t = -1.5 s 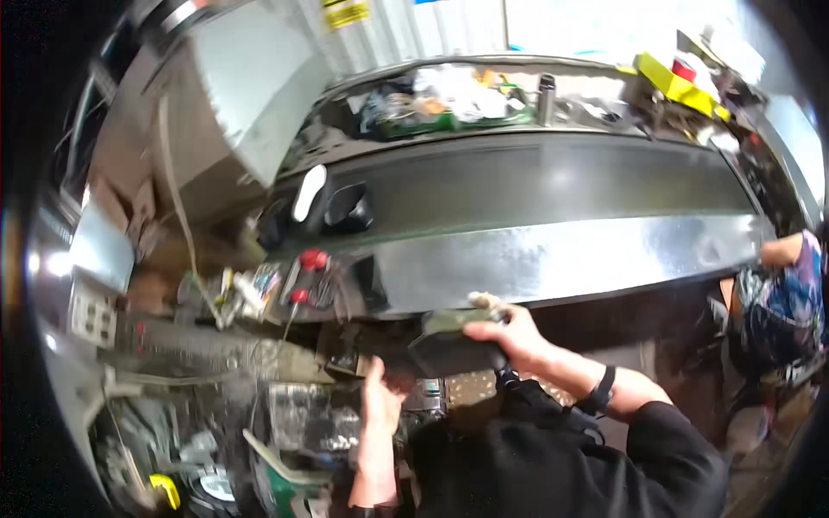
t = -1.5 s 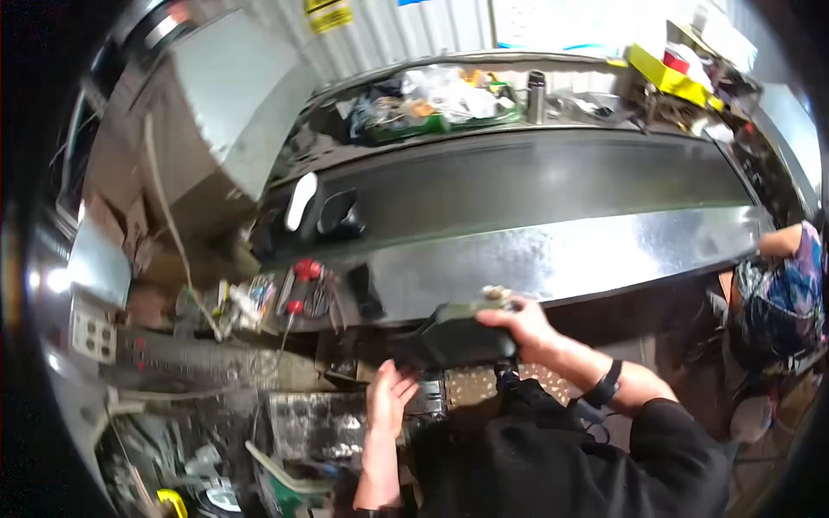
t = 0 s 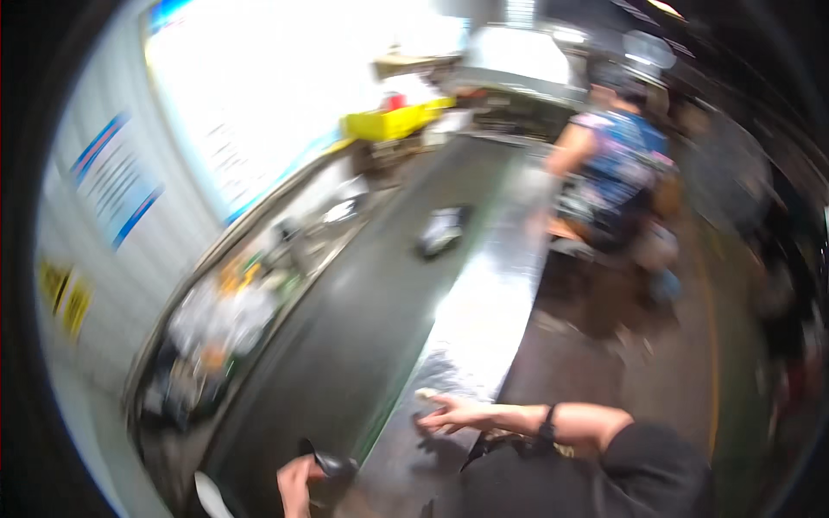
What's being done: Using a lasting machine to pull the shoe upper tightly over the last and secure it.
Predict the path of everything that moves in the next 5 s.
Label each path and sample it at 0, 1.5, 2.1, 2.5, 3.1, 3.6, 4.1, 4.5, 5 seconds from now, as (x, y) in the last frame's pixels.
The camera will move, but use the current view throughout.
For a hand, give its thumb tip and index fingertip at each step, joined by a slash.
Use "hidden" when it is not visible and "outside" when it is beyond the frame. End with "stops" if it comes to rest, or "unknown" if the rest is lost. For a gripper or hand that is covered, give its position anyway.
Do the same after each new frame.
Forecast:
black leather shoe upper: (330, 466) (493, 387) (454, 401) (457, 464) (445, 486) (404, 462) (421, 458) (435, 451) (434, 476)
green shoe last with white insole: (214, 496) (339, 468) (418, 445) (386, 469) (432, 461) (464, 454) (473, 450) (484, 452) (492, 463)
left hand: (307, 472)/(307, 465) (374, 472)/(363, 462) (498, 455)/(493, 447) (439, 416)/(412, 427) (352, 440)/(378, 440) (372, 438)/(375, 442) (374, 448)/(376, 454) (406, 433)/(391, 448) (392, 466)/(388, 475)
right hand: (430, 419)/(425, 397) (471, 387)/(464, 371) (504, 366)/(489, 369) (499, 389)/(484, 386) (503, 438)/(505, 429) (503, 467)/(488, 468) (495, 462)/(471, 432) (510, 457)/(479, 437) (478, 451)/(449, 416)

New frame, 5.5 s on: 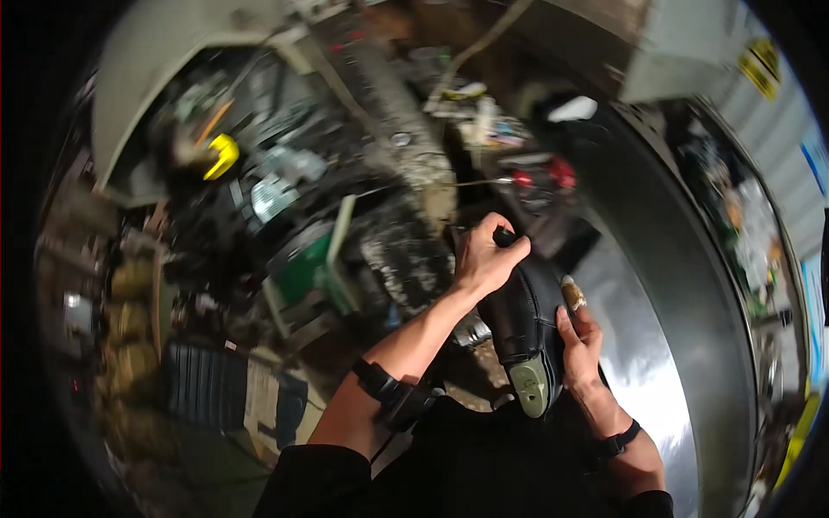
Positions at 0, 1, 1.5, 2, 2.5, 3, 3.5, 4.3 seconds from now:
black leather shoe upper: (521, 311) (285, 210) (288, 210) (292, 215) (294, 214) (285, 207) (295, 205) hidden
green shoe last with white insole: (527, 382) (319, 264) (319, 266) (322, 275) (323, 275) (317, 264) (331, 263) hidden
left hand: (521, 240)/(505, 233) (263, 239)/(276, 234) (267, 237)/(280, 230) (278, 240)/(291, 238) (276, 239)/(294, 234) (265, 245)/(292, 233) (278, 246)/(300, 233) (438, 347)/(434, 292)
right hand: (557, 309)/(558, 293) (317, 212)/(319, 205) (319, 213)/(318, 206) (315, 207)/(317, 205) (314, 204)/(312, 206) (313, 218)/(301, 236) (328, 222)/(320, 230) (531, 509)/(537, 510)

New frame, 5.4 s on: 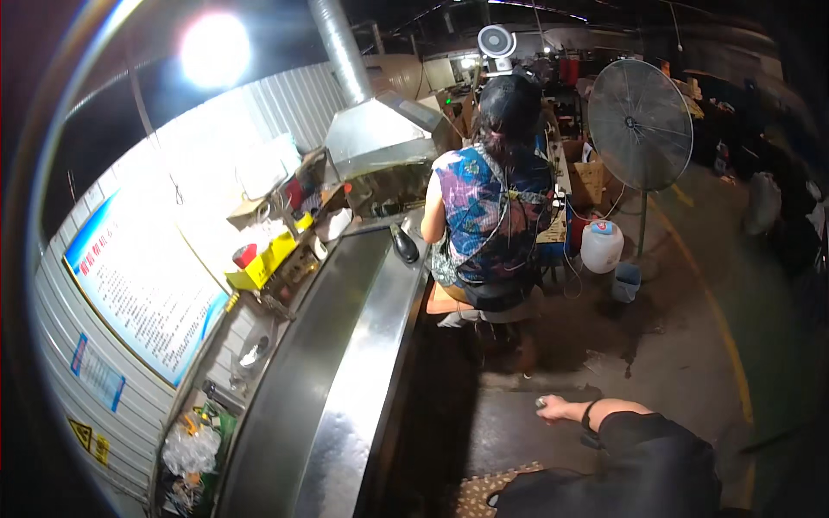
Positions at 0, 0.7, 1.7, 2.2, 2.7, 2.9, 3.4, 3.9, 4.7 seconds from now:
black leather shoe upper: hidden hidden hidden hidden hidden hidden outside (287, 377) (284, 367)
green shoe last with white insole: hidden hidden hidden hidden hidden hidden outside (291, 378) (299, 362)
right hand: (537, 416)/(537, 413) (561, 459)/(562, 455) (525, 452)/(519, 447) (422, 511)/(405, 507) outside outside outside (293, 372)/(292, 347) outside

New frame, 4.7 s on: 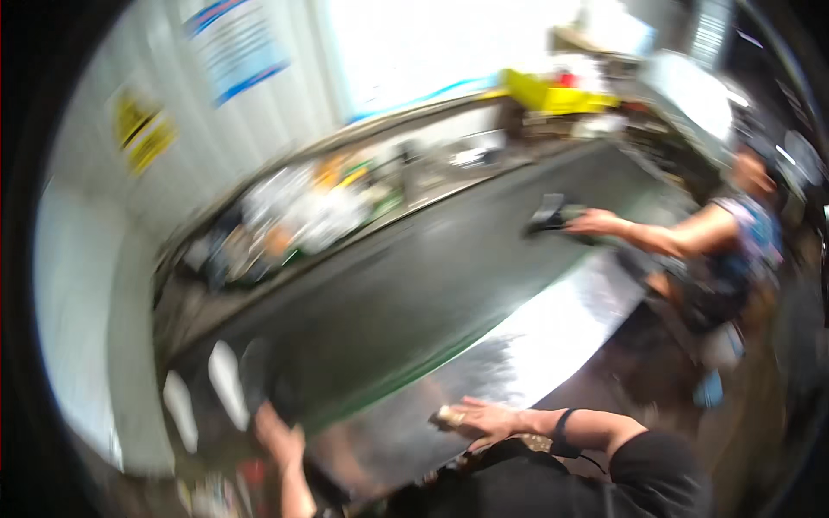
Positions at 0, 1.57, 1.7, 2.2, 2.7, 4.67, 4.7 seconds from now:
second black leather shoe upper: (268, 382) (451, 374) (459, 373) (500, 374) (515, 373) (411, 422) (408, 424)
second green shoe last with white insole: (228, 383) (295, 376) (325, 400) (438, 421) (443, 422) (485, 445) (485, 446)
left hand: (294, 429)/(270, 408) (286, 417)/(280, 395) (333, 412)/(330, 396) (461, 455)/(467, 437) (485, 455)/(486, 441) (409, 400)/(393, 403) (408, 399)/(391, 399)
right hand: (468, 447)/(448, 421) (508, 387)/(496, 388) (515, 386)/(503, 385) (550, 393)/(539, 390) (563, 389)/(550, 386) (508, 468)/(492, 429) (505, 465)/(493, 427)

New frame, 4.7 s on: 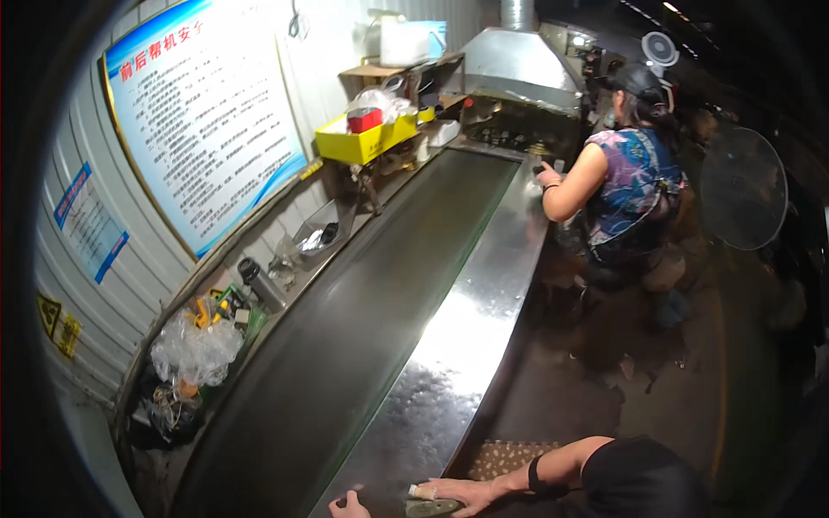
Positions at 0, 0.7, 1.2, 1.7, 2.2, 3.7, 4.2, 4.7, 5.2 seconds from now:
second black leather shoe upper: (381, 505) outside hidden hidden hidden hidden hidden hidden hidden
second green shoe last with white insole: (433, 508) outside hidden hidden hidden hidden hidden hidden hidden
left hand: (353, 489)/(342, 494) outside unknown
right hand: outside/(421, 494) outside unknown

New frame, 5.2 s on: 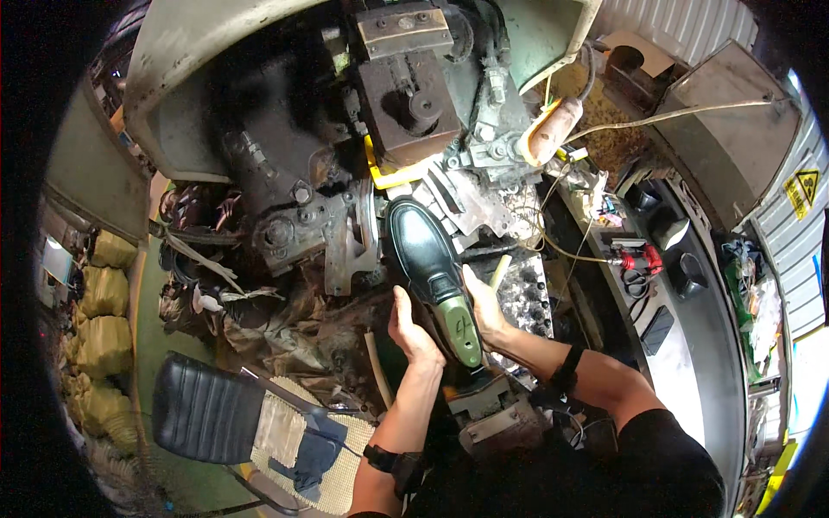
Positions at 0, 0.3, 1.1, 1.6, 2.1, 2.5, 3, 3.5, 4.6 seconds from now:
left hand: (394, 290)/(414, 278) (400, 290)/(417, 283) (330, 431)/(339, 426) (328, 440)/(337, 431) (335, 369)/(346, 354) (583, 339)/(579, 345) (639, 401)/(633, 395) (624, 339)/(639, 321) unknown
right hand: (467, 268)/(445, 270) (467, 268)/(442, 270) (542, 331)/(555, 321) (534, 322)/(554, 303) (610, 383)/(617, 368) (623, 418)/(629, 403) (644, 457)/(661, 445) (625, 498)/(632, 498) (667, 460)/(669, 461)

